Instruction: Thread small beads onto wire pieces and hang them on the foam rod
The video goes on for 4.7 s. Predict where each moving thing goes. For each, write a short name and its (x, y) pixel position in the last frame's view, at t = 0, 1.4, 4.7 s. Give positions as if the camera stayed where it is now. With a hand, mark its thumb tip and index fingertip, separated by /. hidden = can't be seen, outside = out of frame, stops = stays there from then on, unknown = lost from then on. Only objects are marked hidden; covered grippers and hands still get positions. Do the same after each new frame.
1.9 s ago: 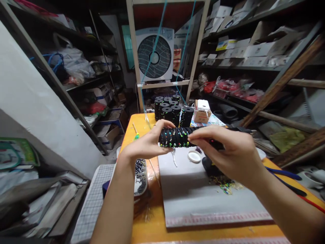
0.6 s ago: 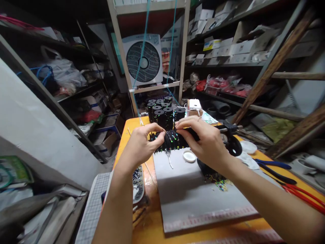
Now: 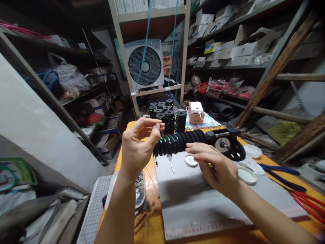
left hand: (162, 126)/(162, 126) (160, 129)/(162, 126) (162, 135)/(165, 130)
right hand: (198, 159)/(195, 159) (175, 147)/(170, 150) (166, 126)/(166, 122)

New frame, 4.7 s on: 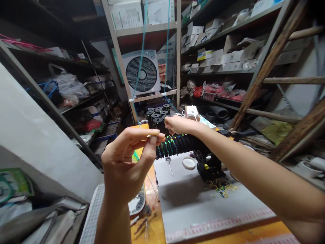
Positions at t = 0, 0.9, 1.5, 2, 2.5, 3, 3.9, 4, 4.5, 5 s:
black foam spool rod: (177, 144) (177, 144) (177, 144) (177, 144) (177, 144) (177, 144) (167, 147) (164, 148) (157, 150) (156, 151)
left hand: (156, 139)/(159, 135) (163, 136)/(166, 134) (162, 138)/(164, 137) (165, 140)/(167, 140) (167, 152)/(172, 154) (166, 173)/(168, 140) (162, 158)/(163, 139) stops
right hand: (164, 130)/(163, 126) (179, 132)/(177, 133) (167, 122)/(166, 125) (156, 122)/(155, 116) (156, 124)/(155, 118) unknown

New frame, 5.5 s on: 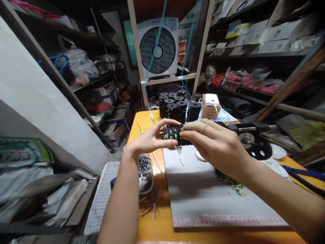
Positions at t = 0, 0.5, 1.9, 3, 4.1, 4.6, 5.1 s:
black foam spool rod: (186, 134) (195, 134) (188, 131) (190, 133) (195, 134) stops
thin wooden stick with green loops: (152, 153) (152, 153) (152, 153) (152, 153) (152, 153) (151, 152) (161, 155)
left hand: (180, 144)/(181, 126) (177, 150)/(175, 125) (171, 145)/(167, 129) (171, 145)/(165, 130) (170, 144)/(166, 129) (144, 115)/(146, 109) (143, 119)/(149, 117)
right hand: (192, 137)/(178, 140) (226, 169)/(212, 165) (169, 125)/(168, 126) (174, 128)/(168, 134) (189, 163)/(168, 156) (149, 161)/(150, 153) unknown

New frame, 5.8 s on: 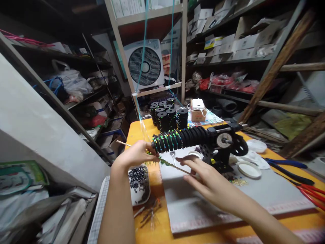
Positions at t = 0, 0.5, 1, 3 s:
thin wooden stick with green loops: (173, 166) (177, 168) (176, 167) (152, 163)
left hand: (160, 160)/(159, 159) (159, 160)/(159, 158) (158, 160)/(159, 158) (152, 157)/(153, 153)
right hand: (188, 175)/(179, 165) (180, 170)/(175, 169) (179, 170)/(170, 165) (187, 184)/(180, 188)

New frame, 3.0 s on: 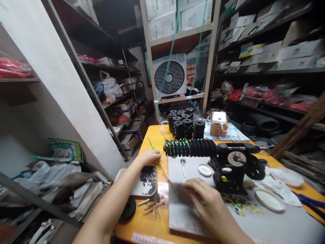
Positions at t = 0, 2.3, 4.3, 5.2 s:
bunch of green beaded wire pieces: hidden (150, 166) hidden (196, 179)
left hand: (162, 160)/(164, 156) (149, 167)/(155, 174) unknown
right hand: (188, 189)/(182, 190) (176, 159)/(176, 153) (217, 174)/(212, 162) (218, 185)/(212, 179)

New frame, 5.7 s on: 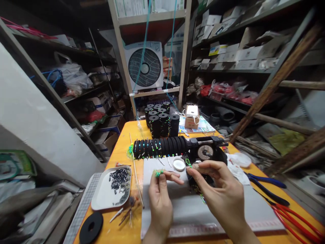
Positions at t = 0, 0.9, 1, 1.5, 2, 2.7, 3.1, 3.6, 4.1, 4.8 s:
bunch of green beaded wire pieces: (159, 174) (168, 181) (168, 180) (154, 175) (166, 180) (155, 173) (150, 173) (168, 181) (170, 183) (153, 178)
left hand: (162, 173)/(173, 179) (172, 182)/(177, 182) (171, 181)/(177, 180) (158, 176)/(168, 177) (170, 180)/(179, 181) (158, 175)/(170, 175) (154, 176)/(167, 178) (171, 182)/(181, 183) (171, 186)/(183, 181) (155, 180)/(168, 183)
right hand: (191, 170)/(199, 167) (177, 181)/(174, 178) (177, 180)/(174, 180) (185, 158)/(189, 157) (181, 183)/(175, 176) (181, 169)/(180, 167) (179, 164)/(185, 164) (174, 181)/(168, 177) (174, 179)/(171, 182) (179, 167)/(182, 168)

